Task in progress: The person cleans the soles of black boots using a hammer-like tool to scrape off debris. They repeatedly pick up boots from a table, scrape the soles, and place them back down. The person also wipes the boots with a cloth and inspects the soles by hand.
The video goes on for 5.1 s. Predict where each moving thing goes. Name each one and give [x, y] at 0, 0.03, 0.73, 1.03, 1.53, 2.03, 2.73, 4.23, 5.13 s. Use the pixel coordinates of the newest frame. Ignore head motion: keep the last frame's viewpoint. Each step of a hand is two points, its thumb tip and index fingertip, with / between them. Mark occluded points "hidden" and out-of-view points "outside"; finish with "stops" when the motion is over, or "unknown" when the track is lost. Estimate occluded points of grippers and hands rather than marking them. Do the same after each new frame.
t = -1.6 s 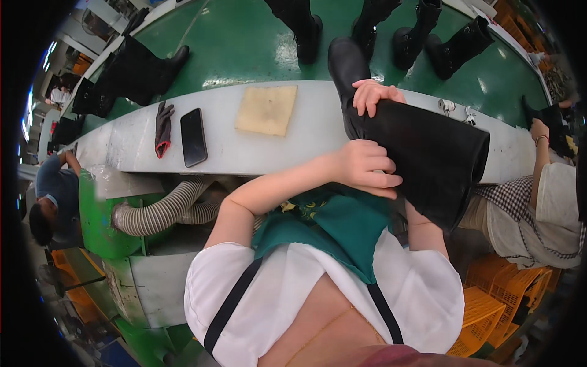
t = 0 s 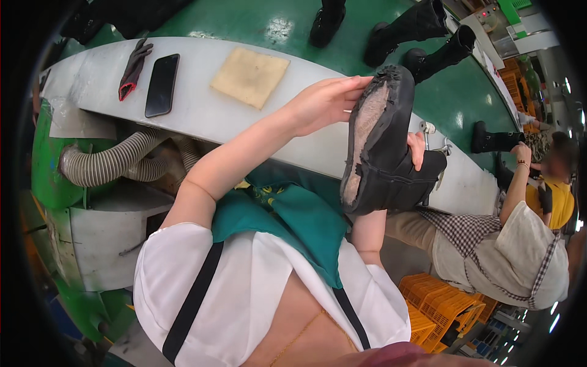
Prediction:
black quilted buckle boot: [390, 151] [390, 152] [381, 159] [378, 160] [391, 154] [415, 129] outside [327, 18] [327, 18]
black quilted buckle boot: [151, 13] [151, 13] [151, 13] [151, 13] [151, 13] [151, 13] [151, 13] outside [380, 156]
left hand: [356, 74]/[378, 83] [357, 75]/[378, 85] [354, 79]/[375, 88] [362, 76]/[379, 82] [333, 93]/[350, 96] [355, 160]/[350, 97] outside outside [350, 139]/[351, 124]
right hand: [384, 138]/[390, 134] [383, 139]/[389, 136] [368, 142]/[379, 133] [366, 141]/[380, 131] [393, 135]/[390, 126] [402, 97]/[379, 88] [392, 122]/[377, 111] [381, 117]/[367, 106] [411, 137]/[390, 151]

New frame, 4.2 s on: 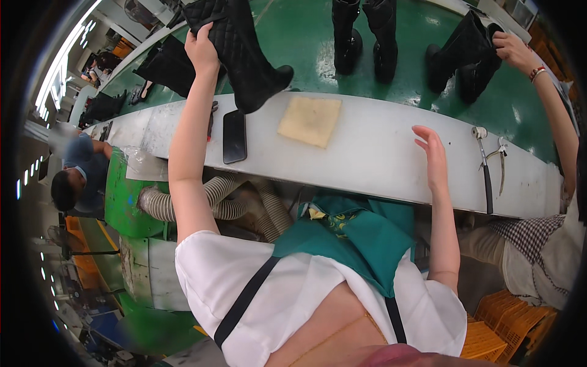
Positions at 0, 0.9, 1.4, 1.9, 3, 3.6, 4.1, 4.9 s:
black quilted buckle boot: [243, 57] [432, 172] [420, 178] [434, 169] [385, 108] [361, 102] [345, 103] [329, 24]
left hand: [203, 26]/[205, 22] [400, 161]/[398, 148] [370, 102]/[369, 79] [373, 129]/[385, 125] [360, 116]/[394, 128] [328, 122]/[327, 110] [303, 105]/[318, 107] [332, 54]/[319, 44]
right hand: [430, 133]/[416, 126] [454, 147]/[440, 165] [449, 184]/[439, 183] [474, 144]/[458, 167] [398, 61]/[376, 64] [354, 102]/[362, 74] [419, 133]/[426, 111] [425, 144]/[427, 125]

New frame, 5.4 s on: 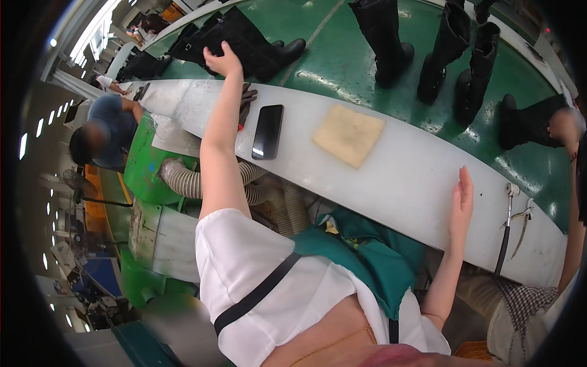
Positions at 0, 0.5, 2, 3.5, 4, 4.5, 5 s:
black quilted buckle boot: [254, 48] [271, 30] [441, 217] [459, 214] [465, 211] [470, 213] [466, 217]
left hand: [230, 41]/[212, 47] [256, 17]/[250, 14] [415, 123]/[408, 83] [436, 123]/[441, 102] [445, 131]/[460, 129] [430, 178]/[450, 175] [430, 178]/[445, 160]
right hand: [457, 188]/[464, 169] [454, 186]/[460, 166] [458, 221]/[454, 231] [504, 205]/[479, 224] [505, 207]/[496, 222] [504, 208]/[497, 219] [505, 218]/[494, 226]

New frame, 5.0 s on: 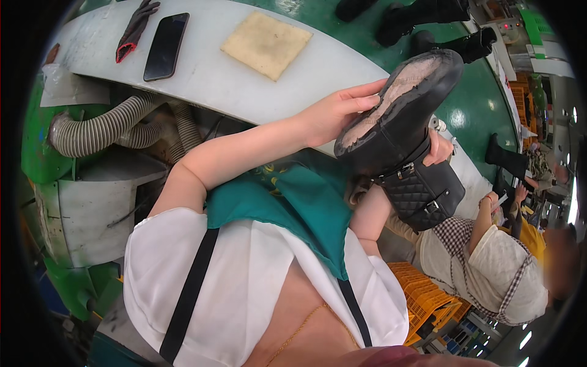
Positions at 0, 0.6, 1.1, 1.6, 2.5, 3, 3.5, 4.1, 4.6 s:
black quilted buckle boot: [404, 147] [402, 146] [425, 131] [395, 73] [429, 61] [439, 66] [438, 64] [437, 62] [437, 59]
left hand: [378, 98]/[390, 84] [377, 105]/[386, 84] [345, 90]/[361, 111] [343, 70]/[377, 95] [367, 76]/[374, 73] [398, 108]/[437, 40] [404, 104]/[435, 39] [413, 115]/[453, 63] [415, 115]/[453, 61]
right hand: [446, 154]/[433, 160] [445, 155]/[433, 161] [446, 99]/[439, 108] [432, 30]/[418, 25] [416, 36]/[408, 33] [434, 49]/[416, 31] [414, 100]/[437, 68] [424, 106]/[430, 85] [426, 107]/[438, 82]

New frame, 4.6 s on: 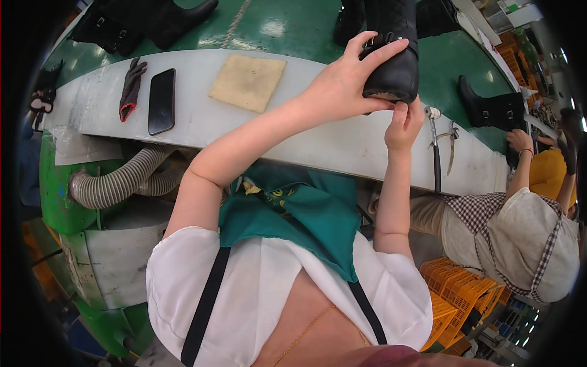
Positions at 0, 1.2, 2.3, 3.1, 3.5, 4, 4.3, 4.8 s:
black quilted buckle boot: [392, 50] outside [328, 18] stops
black quilted buckle boot: [165, 20] [165, 20] outside [448, 94] [397, 151] [382, 156] [384, 157] [383, 146]
left hand: [389, 110]/[405, 47] outside outside/[158, 2] [361, 93]/[355, 81] [380, 194]/[385, 190] [322, 67]/[319, 44] [330, 65]/[325, 49] [327, 66]/[327, 49]
right hand: [399, 99]/[406, 71] [330, 118]/[324, 100] [343, 123]/[335, 108] [359, 46]/[338, 42] [396, 97]/[379, 125] [404, 134]/[388, 155] [402, 138]/[386, 156] [403, 134]/[388, 151]

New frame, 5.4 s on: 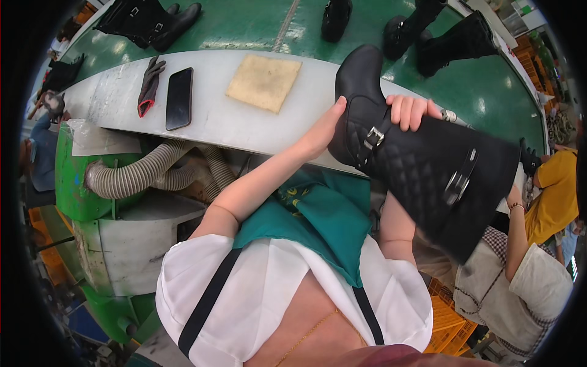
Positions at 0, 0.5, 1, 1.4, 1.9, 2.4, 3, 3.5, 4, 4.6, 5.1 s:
black quilted buckle boot: [417, 156] [372, 85] [280, 94] [510, 163] outside outside stops
black quilted buckle boot: [145, 22] [145, 22] [145, 22] [145, 22] [145, 22] [145, 22] outside hidden [409, 110] [374, 161] [375, 159]
left hand: [342, 95]/[360, 104] [337, 89]/[371, 102] [307, 117]/[303, 101] [224, 7]/[239, 5] [283, 4]/outside [143, 23]/[129, 36] outside [109, 3]/outside [393, 170]/[393, 142] [346, 142]/[355, 138] [350, 71]/[320, 26]
right hand: [429, 103]/[416, 130] [399, 43]/[375, 36] [351, 86]/[353, 64] [396, 118]/[396, 98] [379, 120]/[381, 99] [381, 120]/[382, 100] [378, 121]/[379, 101] [371, 110]/[371, 82] [405, 67]/[382, 69] [409, 172]/[384, 182] [415, 178]/[393, 185]

